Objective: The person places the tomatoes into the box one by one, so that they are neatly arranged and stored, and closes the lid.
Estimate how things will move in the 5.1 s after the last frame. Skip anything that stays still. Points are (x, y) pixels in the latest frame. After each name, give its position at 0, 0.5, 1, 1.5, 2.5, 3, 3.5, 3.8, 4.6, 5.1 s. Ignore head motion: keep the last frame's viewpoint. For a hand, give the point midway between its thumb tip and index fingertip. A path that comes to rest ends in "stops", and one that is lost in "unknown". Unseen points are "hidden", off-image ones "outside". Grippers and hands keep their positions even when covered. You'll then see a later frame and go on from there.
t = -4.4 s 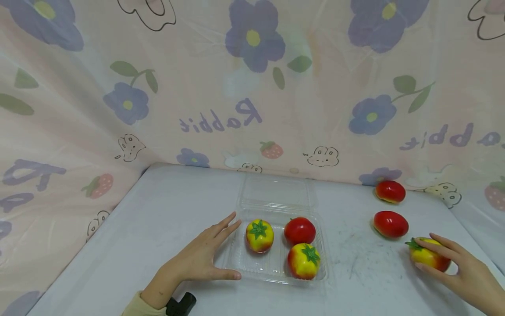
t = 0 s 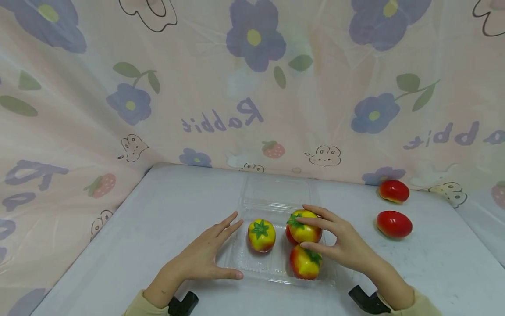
yellow-red tomato with green stem: (305, 226) (293, 229) (286, 228) (280, 230) (279, 234) stops
right hand: (303, 234) (289, 238) (281, 238) (277, 239) (278, 242) (297, 228) (332, 219) (345, 219) (369, 218) (379, 221)

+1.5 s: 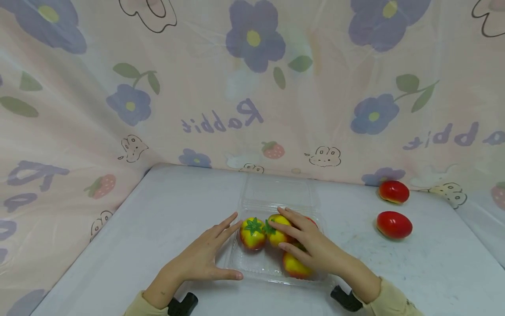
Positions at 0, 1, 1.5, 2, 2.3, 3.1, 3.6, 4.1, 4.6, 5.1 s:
right hand: (277, 239) (277, 242) (297, 229) (332, 219) (345, 220) (369, 218) (379, 222) (386, 228) stops

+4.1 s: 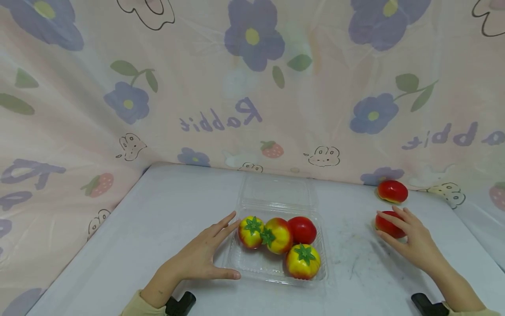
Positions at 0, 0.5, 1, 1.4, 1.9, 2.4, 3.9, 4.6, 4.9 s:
red tomato: (392, 225) (392, 224) (392, 224) (393, 224) (392, 217) (388, 213) (357, 214) (346, 214) (341, 215)
right hand: (384, 228) (387, 227) (388, 227) (389, 228) (390, 222) (387, 217) (356, 221) (346, 223) (341, 225)

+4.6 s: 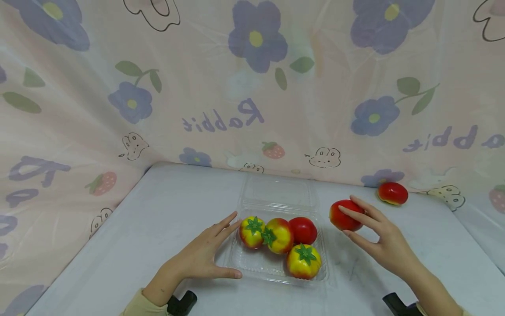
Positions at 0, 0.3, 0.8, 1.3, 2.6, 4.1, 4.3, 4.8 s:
red tomato: (347, 215) (342, 216) (328, 223) (314, 231) (277, 241) (250, 251) stops
right hand: (347, 224) (342, 226) (329, 231) (317, 241) (280, 253) (246, 257) (244, 259) (256, 254)

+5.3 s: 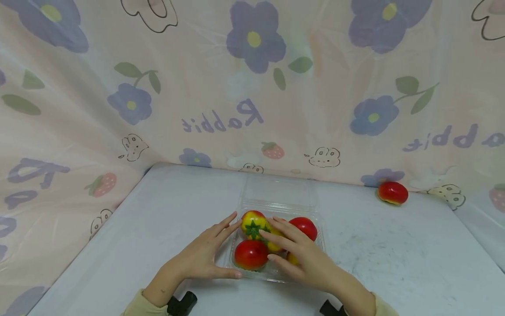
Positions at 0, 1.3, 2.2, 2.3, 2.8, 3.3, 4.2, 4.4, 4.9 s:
right hand: (267, 250) (294, 234) (307, 224) (308, 223) (314, 218) (321, 214) (339, 211) (345, 209) (356, 206)

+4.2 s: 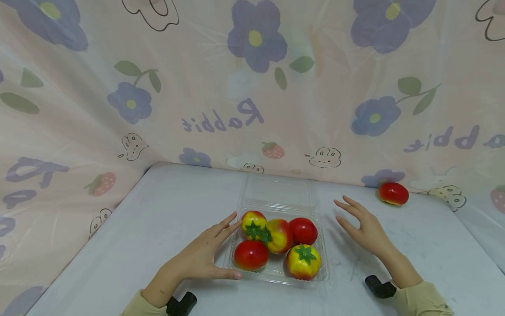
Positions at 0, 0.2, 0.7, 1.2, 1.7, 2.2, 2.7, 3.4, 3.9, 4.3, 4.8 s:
right hand: (339, 212) (345, 210) (357, 206) (367, 203) (380, 199) (386, 198) (392, 195) (392, 190) stops

